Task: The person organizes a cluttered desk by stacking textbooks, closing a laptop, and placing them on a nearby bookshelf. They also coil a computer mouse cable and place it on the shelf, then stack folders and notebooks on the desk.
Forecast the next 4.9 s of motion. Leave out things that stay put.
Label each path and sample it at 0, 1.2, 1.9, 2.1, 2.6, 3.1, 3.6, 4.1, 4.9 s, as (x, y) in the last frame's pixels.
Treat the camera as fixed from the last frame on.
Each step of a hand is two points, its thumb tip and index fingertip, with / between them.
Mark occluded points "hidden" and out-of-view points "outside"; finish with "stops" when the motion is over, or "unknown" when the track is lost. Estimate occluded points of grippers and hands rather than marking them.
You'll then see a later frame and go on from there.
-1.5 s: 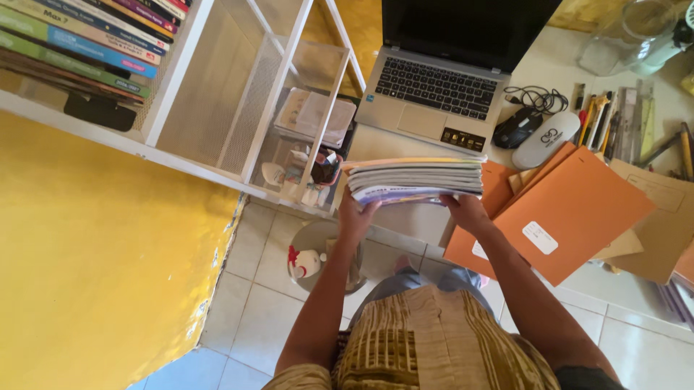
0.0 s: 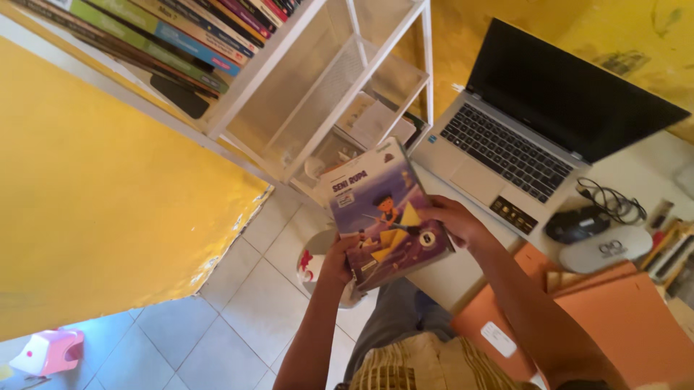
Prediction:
stack of textbooks with purple cover: (384, 214) (356, 94) (366, 83) stops
left hand: (355, 237)/(356, 230) (340, 126)/(344, 123) (347, 124)/(350, 122) (347, 124)/(350, 122) (347, 124)/(351, 122) (347, 126)/(350, 124) (347, 126)/(350, 124) (349, 132)/(352, 131) (429, 246)/(436, 221)
right hand: (420, 210)/(415, 201) (383, 139)/(389, 133) (393, 115)/(396, 109) (392, 117)/(396, 108) (390, 116)/(396, 111) (389, 112)/(392, 114) (390, 113)/(396, 113) (388, 123)/(395, 116) (551, 182)/(556, 177)

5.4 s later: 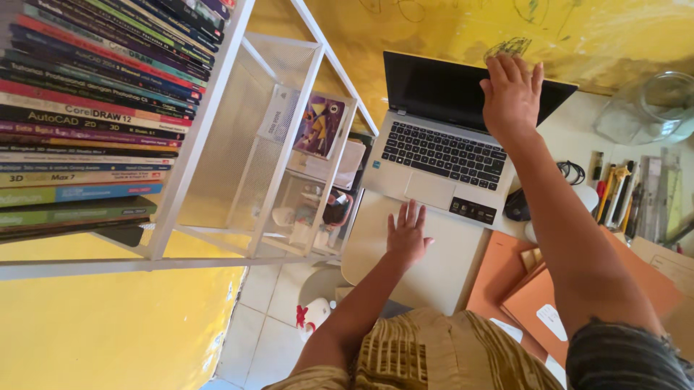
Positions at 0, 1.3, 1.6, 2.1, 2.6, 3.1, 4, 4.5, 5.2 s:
silver laptop: (447, 143) (443, 154) (443, 158) (443, 161) (444, 164) (444, 164) (449, 165) (451, 167) (445, 161)
left hand: (432, 240)/(422, 206) (417, 209)/(408, 190) (355, 179)/(359, 176) (364, 183)/(363, 179) (365, 183)/(365, 181) (365, 183)/(364, 182) (366, 178)/(365, 177) (373, 174)/(371, 176) (375, 162)/(378, 170)
right hand: (485, 83)/(490, 60) (474, 173)/(456, 154) (458, 200)/(442, 184) (449, 211)/(434, 196) (485, 185)/(492, 168) (556, 172)/(557, 162) (490, 221)/(508, 200) (500, 217)/(521, 199) (511, 195)/(502, 187)

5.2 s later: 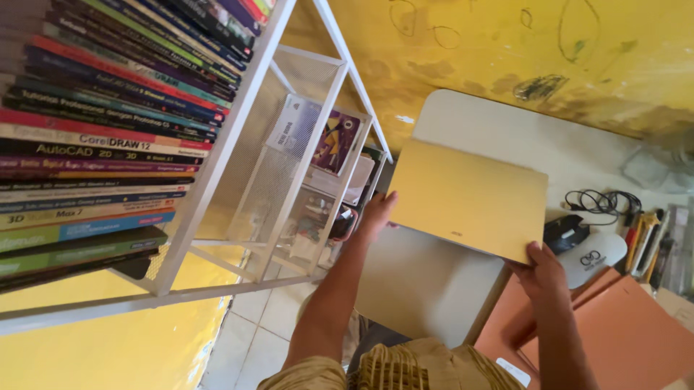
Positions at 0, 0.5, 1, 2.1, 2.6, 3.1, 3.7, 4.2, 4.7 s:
silver laptop: (466, 199) (399, 161) (289, 124) (274, 124) stops
left hand: (395, 193)/(396, 201) (326, 208)/(331, 208) (250, 198)/(260, 199) (242, 172)/(245, 172) (249, 169)/(258, 176) (246, 167)/(252, 175) (241, 165)/(243, 166) (241, 165)/(253, 177) (251, 172)/(256, 182)
right hand: (533, 242)/(523, 232) (485, 179)/(476, 165) (347, 92)/(342, 87) (312, 68)/(311, 58) (311, 72)/(321, 60) (311, 75)/(321, 62) (308, 77)/(321, 61) (309, 80)/(322, 62) (314, 83)/(326, 67)

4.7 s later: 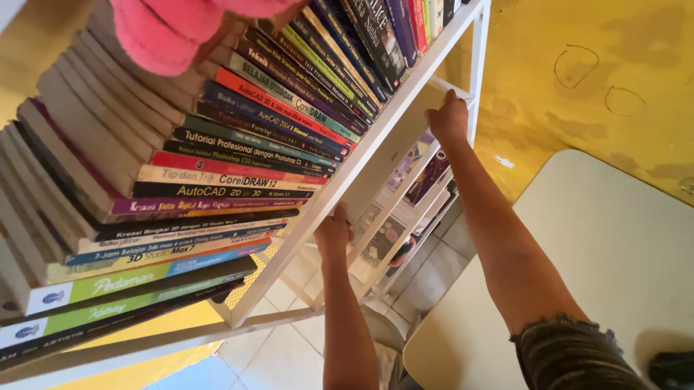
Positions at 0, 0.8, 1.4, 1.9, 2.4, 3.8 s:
black wired computer mouse: (674, 370) (674, 370) (641, 357) (588, 364) (544, 342) outside
left hand: (342, 203)/(343, 212) (406, 242)/(404, 237) (540, 356)/(533, 348) (557, 374)/(579, 356) (529, 363)/(538, 339) outside/(577, 388)
right hand: (426, 113)/(446, 98) (506, 306)/(508, 294) (599, 350)/(650, 343) (656, 371)/(660, 355) (662, 372)/(658, 355) outside

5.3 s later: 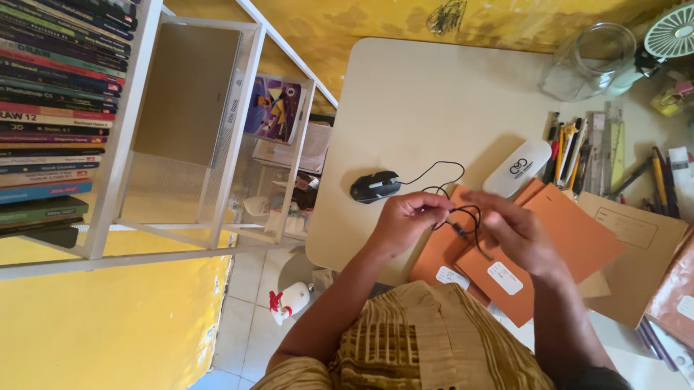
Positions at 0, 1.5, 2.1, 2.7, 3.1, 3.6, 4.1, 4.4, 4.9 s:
left hand: (444, 211)/(450, 205) (402, 180)/(409, 175) (389, 176)/(391, 156) (401, 188)/(409, 207) (402, 194)/(393, 171) (433, 221)/(432, 200) (409, 195)/(411, 197) (418, 206)/(412, 190) (412, 218)/(405, 213)
right hand: (474, 219)/(465, 192) (417, 247)/(414, 216) (433, 242)/(424, 231) (442, 216)/(429, 200) (440, 211)/(433, 184) (440, 206)/(433, 164) (432, 210)/(426, 176) (428, 211)/(417, 190) (429, 220)/(421, 190)

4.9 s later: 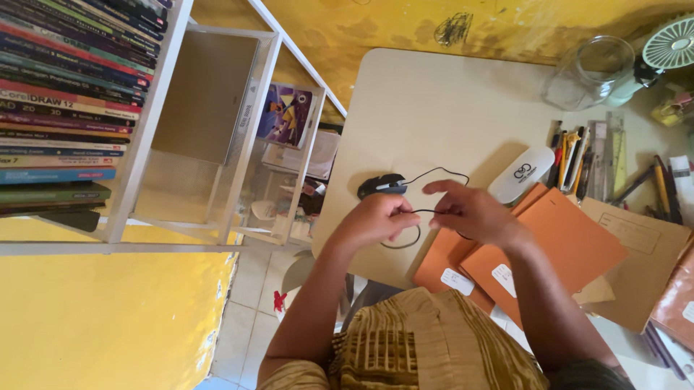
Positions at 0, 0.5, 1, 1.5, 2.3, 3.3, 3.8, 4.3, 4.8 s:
black wired computer mouse: (382, 187) (387, 185) (381, 185) (381, 181) (379, 183) (379, 192) (374, 186) (378, 188) (402, 202)
left hand: (419, 219)/(412, 215) (366, 167)/(364, 146) (424, 221)/(438, 214) (397, 190)/(403, 182) (413, 194)/(403, 196) (424, 204)/(410, 210) (392, 174)/(401, 187) (394, 169)/(398, 183) (399, 161)/(391, 155)
right hand: (435, 221)/(427, 192) (429, 228)/(422, 193) (467, 194)/(475, 152) (452, 192)/(460, 155) (447, 234)/(443, 184) (437, 222)/(432, 204) (419, 196)/(415, 173) (423, 193)/(416, 171) (416, 212)/(409, 201)

